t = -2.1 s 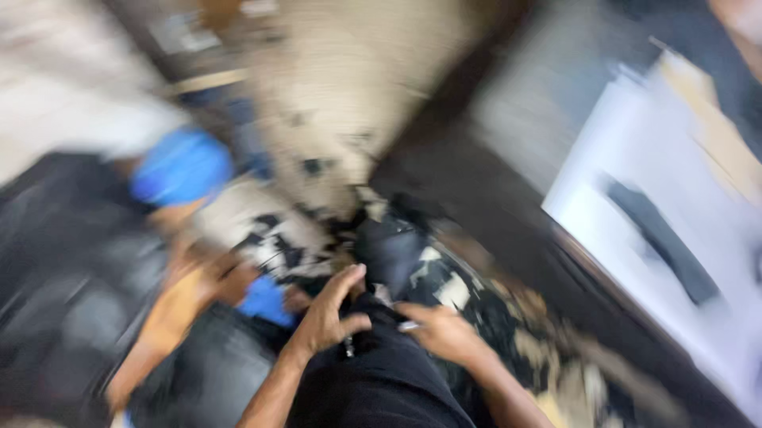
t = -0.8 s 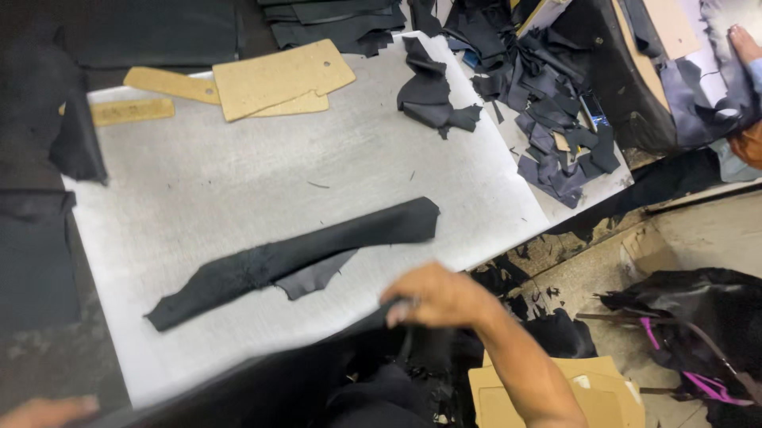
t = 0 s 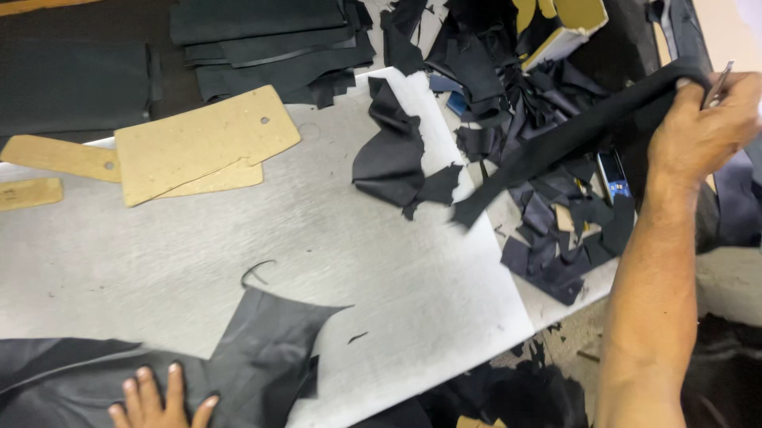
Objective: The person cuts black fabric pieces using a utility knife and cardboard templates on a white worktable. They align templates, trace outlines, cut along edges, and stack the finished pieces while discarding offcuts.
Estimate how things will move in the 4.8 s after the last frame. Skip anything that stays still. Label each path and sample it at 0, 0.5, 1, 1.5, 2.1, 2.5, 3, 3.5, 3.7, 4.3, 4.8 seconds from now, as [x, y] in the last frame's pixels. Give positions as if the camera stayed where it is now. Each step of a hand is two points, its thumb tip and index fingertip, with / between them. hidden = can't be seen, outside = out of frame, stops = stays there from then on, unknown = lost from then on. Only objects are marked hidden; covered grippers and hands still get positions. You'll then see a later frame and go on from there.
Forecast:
large black leather hide: [149, 380] [167, 374] [152, 376] [153, 379] [158, 385] [143, 387] [131, 407] outside outside outside [173, 384]
utility knife: [719, 86] [469, 69] outside [442, 305] [500, 298] [497, 235] [435, 274] [364, 320] [318, 305] outside [381, 357]
black leather offcut with thin tail: hidden hidden [554, 29] [443, 224] [467, 251] [443, 248] hidden hidden hidden hidden hidden
left hand: [215, 398]/[173, 371] [243, 370]/[201, 349] [231, 376]/[192, 355] [241, 369]/[198, 343] [245, 368]/[202, 341] [238, 376]/[194, 350] [225, 376]/[175, 350] outside outside unknown
right hand: [684, 110]/[700, 106] [485, 85]/[484, 74] outside [437, 295]/[428, 282] [507, 300]/[496, 286] [471, 242]/[485, 229] [418, 240]/[425, 231] [344, 323]/[357, 306] [303, 327]/[322, 299] outside [364, 364]/[377, 366]

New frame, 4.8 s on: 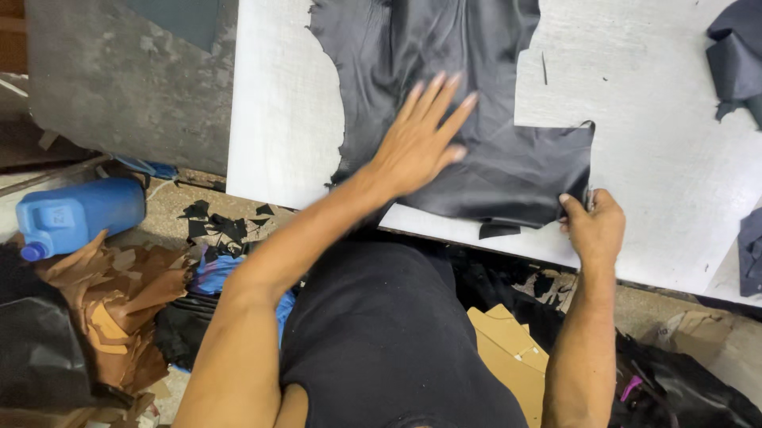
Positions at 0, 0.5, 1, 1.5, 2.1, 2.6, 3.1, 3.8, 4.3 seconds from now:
large black leather hide: [441, 95] [453, 89] [428, 84] [444, 74] [421, 105] [436, 100] [462, 96] [473, 36] [494, 33]
utility knife: [589, 202] [621, 192] [614, 174] [621, 174] [640, 160] [629, 153] [615, 178] [606, 190] [594, 186]
left hand: [470, 150]/[474, 83] [481, 181]/[480, 122] [472, 193]/[470, 138] [345, 205]/[314, 181] [229, 250]/[260, 217] [285, 241]/[325, 222] [424, 181]/[411, 153] [486, 148]/[497, 92] [450, 130]/[450, 79]
right hand: [566, 198]/[576, 207] [590, 185]/[595, 189] [586, 170]/[589, 170] [590, 174]/[594, 176] [605, 157]/[614, 164] [596, 153]/[608, 156] [591, 164]/[595, 170] [597, 179]/[610, 180] [567, 178]/[579, 190]

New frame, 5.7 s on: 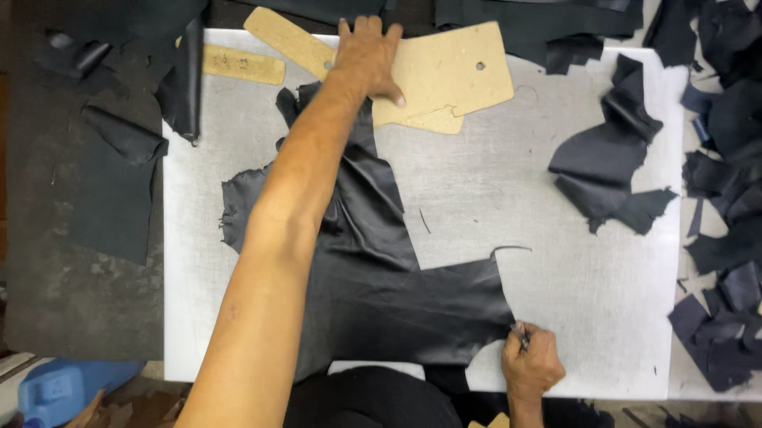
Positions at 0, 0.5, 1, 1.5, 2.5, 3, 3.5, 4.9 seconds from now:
large black leather hide: [351, 244] [341, 295] [341, 295] [341, 295] [351, 279] [363, 271] [365, 262] [338, 256]
utility knife: [522, 336] [523, 340] [537, 346] [517, 357] [491, 363] [473, 344] [496, 314] [489, 337]
large notched cardboard template: [435, 71] [328, 180] [192, 319] [336, 320] [400, 319] [405, 315] [409, 313] [411, 301]
right hand: [520, 322]/[525, 329] [518, 325]/[519, 321] [540, 346]/[540, 344] [512, 349]/[510, 342] [487, 352]/[488, 332] [476, 342]/[481, 340] [498, 314]/[501, 309] [487, 332]/[485, 318]

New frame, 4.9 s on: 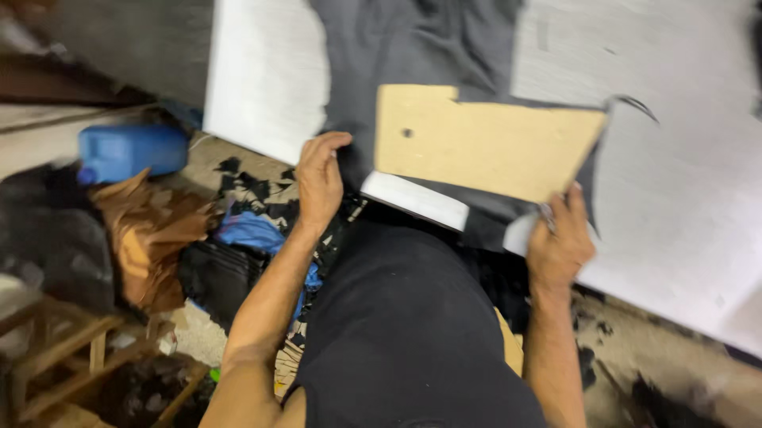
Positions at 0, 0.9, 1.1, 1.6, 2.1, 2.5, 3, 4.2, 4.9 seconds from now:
large black leather hide: [423, 53] [419, 51] [382, 77] stops
utility knife: [548, 216] [555, 225] [568, 200] [362, 105] [434, 113] [445, 130] [435, 151] [569, 171] [538, 304]
large notched cardboard template: [482, 145] [486, 149] [457, 151] [443, 170] stops
left hand: [343, 156]/[359, 139] [386, 177]/[385, 160] [389, 182]/[387, 159] [408, 194]/[393, 138] [415, 196]/[407, 129] [417, 196]/[408, 120] [415, 192]/[409, 117] [506, 209]/[551, 156] [490, 186]/[520, 165]
right hand: [547, 211]/[555, 195] [552, 218]/[564, 202] [558, 206]/[564, 176] [386, 113]/[364, 98] [461, 125]/[437, 105] [450, 144]/[446, 123] [433, 158]/[432, 141] [558, 188]/[567, 172] [550, 295]/[547, 288]

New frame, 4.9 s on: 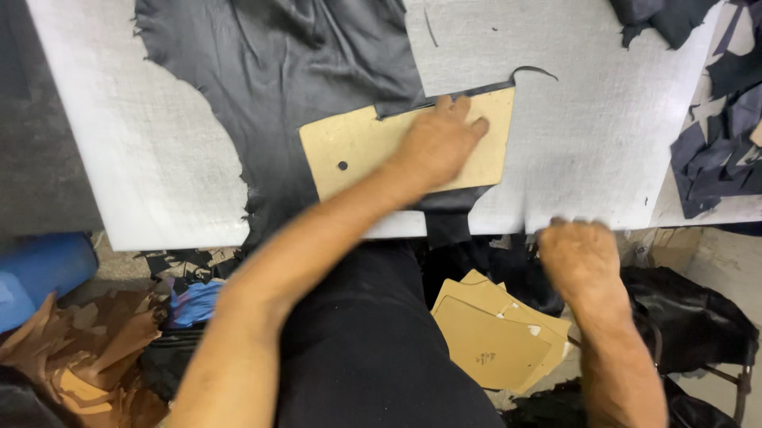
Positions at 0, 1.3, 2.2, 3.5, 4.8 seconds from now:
utility knife: [532, 235] [373, 214] [517, 182] hidden [551, 144]
large notched cardboard template: [399, 146] [399, 146] [399, 146] [564, 328] hidden
matte black leather panel: hidden hidden hidden outside [489, 152]
left hand: [462, 139]/[482, 111] [376, 136]/[410, 104] [344, 134]/[398, 114] [85, 21]/outside [481, 193]/[518, 142]
right hand: [541, 223]/[534, 219] [382, 220]/[371, 208] [536, 189]/[525, 181] [541, 353]/[536, 346] [533, 153]/[551, 161]

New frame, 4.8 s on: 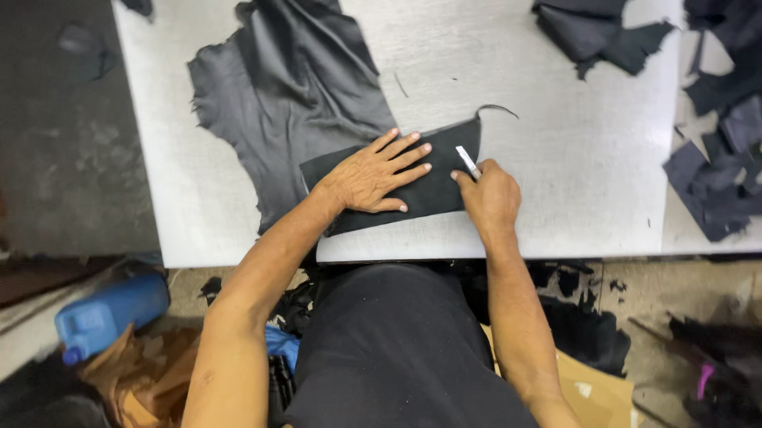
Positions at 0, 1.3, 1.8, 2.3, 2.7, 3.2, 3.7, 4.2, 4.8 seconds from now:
large black leather hide: [298, 101] [298, 101] [298, 101] [275, 120] [104, 230] [105, 188] stops
utility knife: [468, 163] outside [494, 118] [445, 157] [565, 54] [494, 159] [497, 186] outside outside
ragged black leather scrap: [589, 30] [589, 30] [589, 30] [589, 30] [591, 9] [441, 205] [438, 193] [343, 158] [352, 126]
matte black leather panel: [399, 178] outside outside stops
right hand: [454, 174]/[475, 178] outside [488, 131]/[495, 117] [453, 158]/[457, 155] [575, 65]/[574, 54] [489, 162]/[488, 153] [487, 204]/[505, 178] outside outside

